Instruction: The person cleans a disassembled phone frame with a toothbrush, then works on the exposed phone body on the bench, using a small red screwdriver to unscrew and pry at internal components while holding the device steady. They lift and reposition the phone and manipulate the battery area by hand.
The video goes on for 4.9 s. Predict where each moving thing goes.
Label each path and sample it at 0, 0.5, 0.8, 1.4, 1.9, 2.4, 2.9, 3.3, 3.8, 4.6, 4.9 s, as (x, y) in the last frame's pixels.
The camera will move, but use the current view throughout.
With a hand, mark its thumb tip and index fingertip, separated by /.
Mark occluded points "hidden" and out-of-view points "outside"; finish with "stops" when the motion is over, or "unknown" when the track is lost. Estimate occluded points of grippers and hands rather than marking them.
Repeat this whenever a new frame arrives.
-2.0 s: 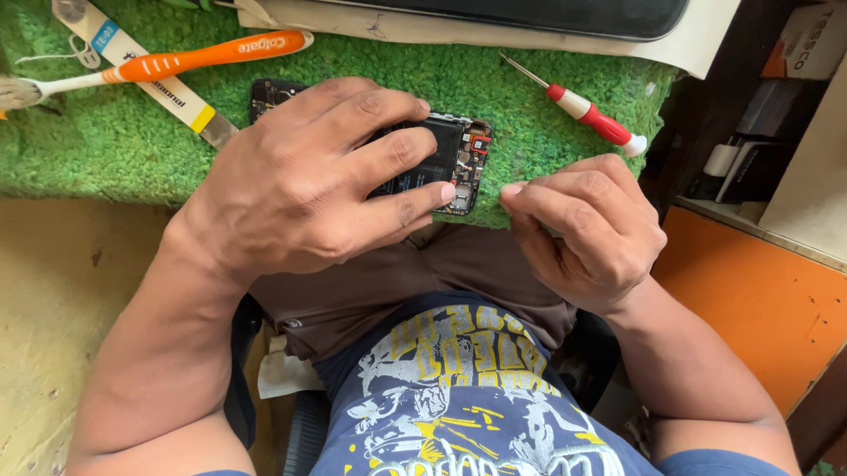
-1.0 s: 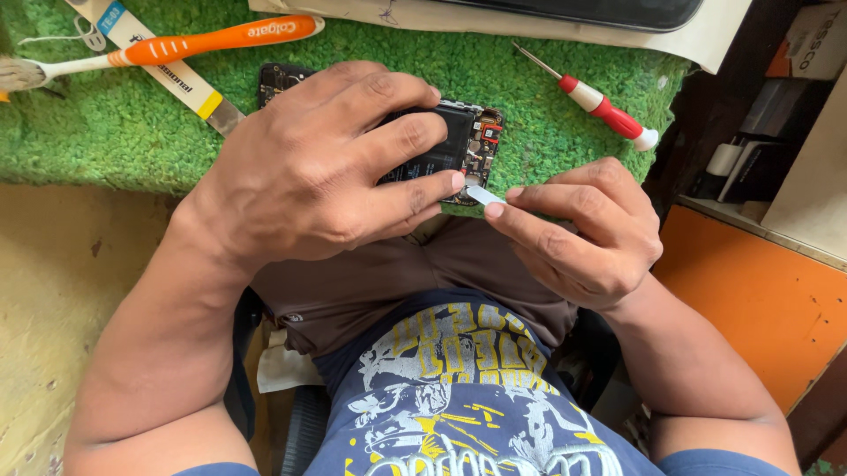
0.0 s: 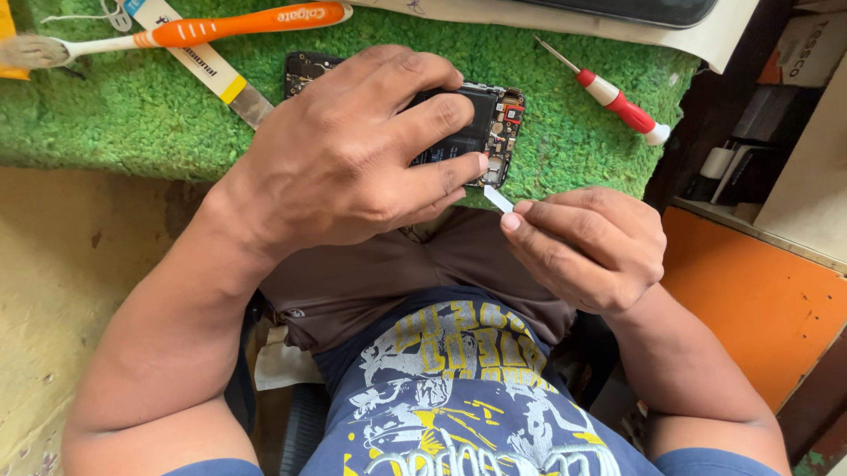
opened black smartphone: (402, 120) (402, 119) (402, 118) (403, 117) (403, 117) (408, 111) (414, 95) (417, 71) (415, 64) stops
left hand: (450, 192)/(473, 154) (441, 193)/(465, 156) (441, 188)/(465, 155) (441, 184)/(462, 153) (442, 189)/(462, 156) (445, 176)/(464, 150) (448, 157)/(464, 135) (448, 136)/(470, 111) (444, 127)/(467, 100) (446, 134)/(463, 105) (443, 132)/(463, 106)
right hand: (509, 209)/(511, 216) (504, 209)/(502, 223) (494, 205)/(496, 206) (483, 205)/(486, 200) (506, 210)/(497, 208) (500, 177)/(502, 165) (494, 160)/(506, 160) (510, 132)/(521, 129) (505, 122)/(518, 118) (502, 132)/(514, 118) (501, 131)/(513, 116)

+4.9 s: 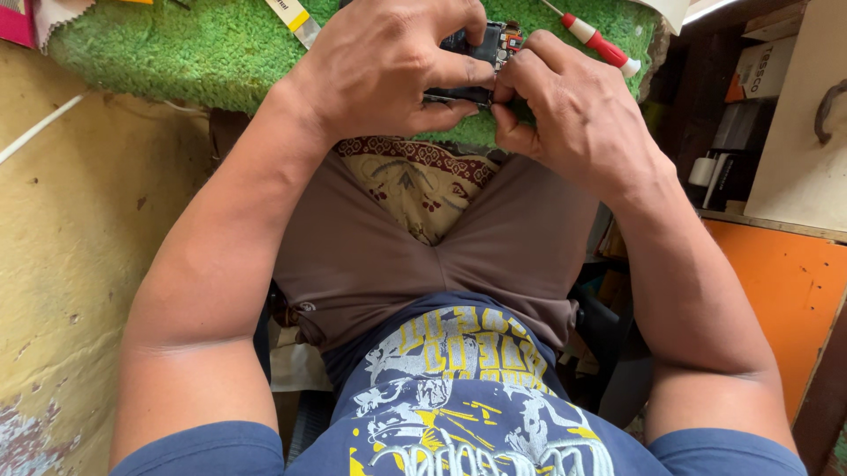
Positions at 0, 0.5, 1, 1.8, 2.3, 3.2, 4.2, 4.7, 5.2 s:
opened black smartphone: (430, 49) (429, 48) (428, 52) (426, 56) (424, 66) (422, 71) (421, 69) (427, 67) (429, 68)
left hand: (455, 108)/(472, 81) (454, 107)/(472, 79) (454, 110)/(472, 80) (450, 114)/(470, 87) (447, 124)/(466, 103) (452, 135)/(463, 117) (453, 124)/(468, 101) (455, 126)/(448, 102) (457, 125)/(449, 103)
right hand: (504, 109)/(513, 91) (505, 110)/(511, 89) (507, 108)/(512, 89) (505, 120)/(512, 98) (546, 81)/(543, 67) (543, 72)/(539, 68) (548, 78)/(540, 63) (516, 135)/(492, 116) (516, 130)/(501, 123)

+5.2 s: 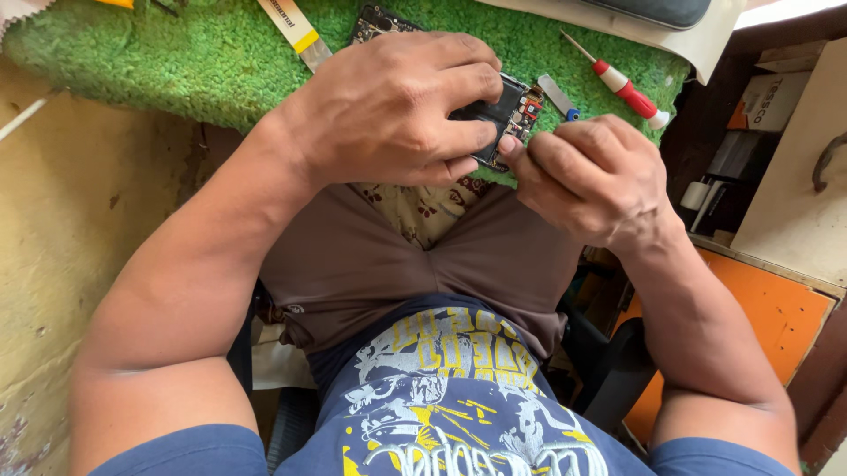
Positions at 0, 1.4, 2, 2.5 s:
opened black smartphone: (442, 89) (483, 109) (499, 134) (497, 137)
left hand: (466, 151)/(460, 129) (496, 183)/(505, 134) (499, 197)/(512, 166) (481, 193)/(511, 177)
right hand: (525, 155)/(511, 150) (545, 154)/(546, 133) (545, 190)/(550, 173) (552, 194)/(547, 181)

